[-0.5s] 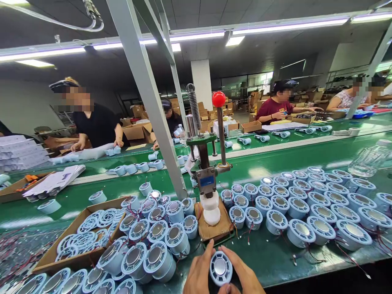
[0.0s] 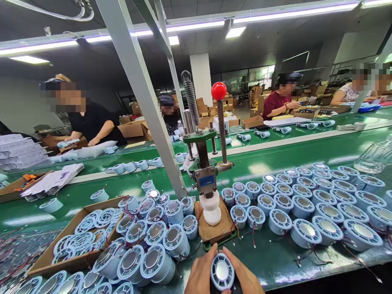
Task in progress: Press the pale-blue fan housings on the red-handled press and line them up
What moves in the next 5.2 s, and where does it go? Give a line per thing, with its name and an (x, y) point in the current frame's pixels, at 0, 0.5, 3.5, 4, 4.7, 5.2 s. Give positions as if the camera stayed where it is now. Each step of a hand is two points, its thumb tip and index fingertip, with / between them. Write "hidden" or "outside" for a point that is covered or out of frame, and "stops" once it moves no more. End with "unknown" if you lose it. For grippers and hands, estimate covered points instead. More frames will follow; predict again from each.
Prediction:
pale-blue fan housing: (222, 272) (215, 256) hidden hidden hidden hidden
pale-blue fan housing: hidden hidden (223, 170) (235, 197) (268, 266) (270, 264)
right hand: (227, 285)/(223, 253) (238, 213)/(222, 183) (283, 181)/(279, 172) (226, 163)/(229, 160) (283, 286)/(254, 274) (269, 271)/(264, 247)

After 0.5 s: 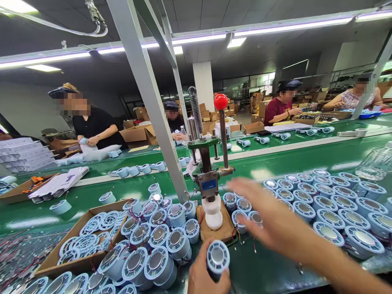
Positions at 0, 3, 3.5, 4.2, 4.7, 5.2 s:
pale-blue fan housing: hidden (225, 174) (237, 201) (269, 270) (271, 268) (248, 276)
right hand: (239, 215)/(224, 186) (283, 185)/(279, 177) (228, 168)/(230, 164) (284, 290)/(255, 278) (271, 275)/(265, 252) (253, 291)/(243, 258)

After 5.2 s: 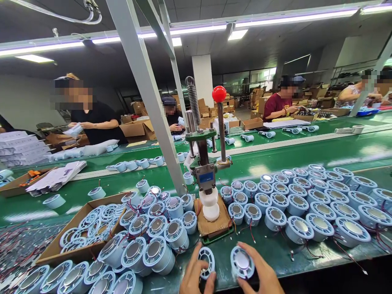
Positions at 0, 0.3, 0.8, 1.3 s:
pale-blue fan housing: (242, 263) (219, 262) (217, 262) (206, 224)
pale-blue slotted ring cover: (205, 262) (218, 261) (218, 260) (206, 221)
left hand: (210, 271)/(209, 272) (215, 281)/(213, 235) (221, 278)/(213, 234) (213, 231)/(205, 213)
right hand: (246, 277)/(238, 247) (224, 274)/(217, 240) (225, 271)/(216, 239) (221, 138)/(214, 117)

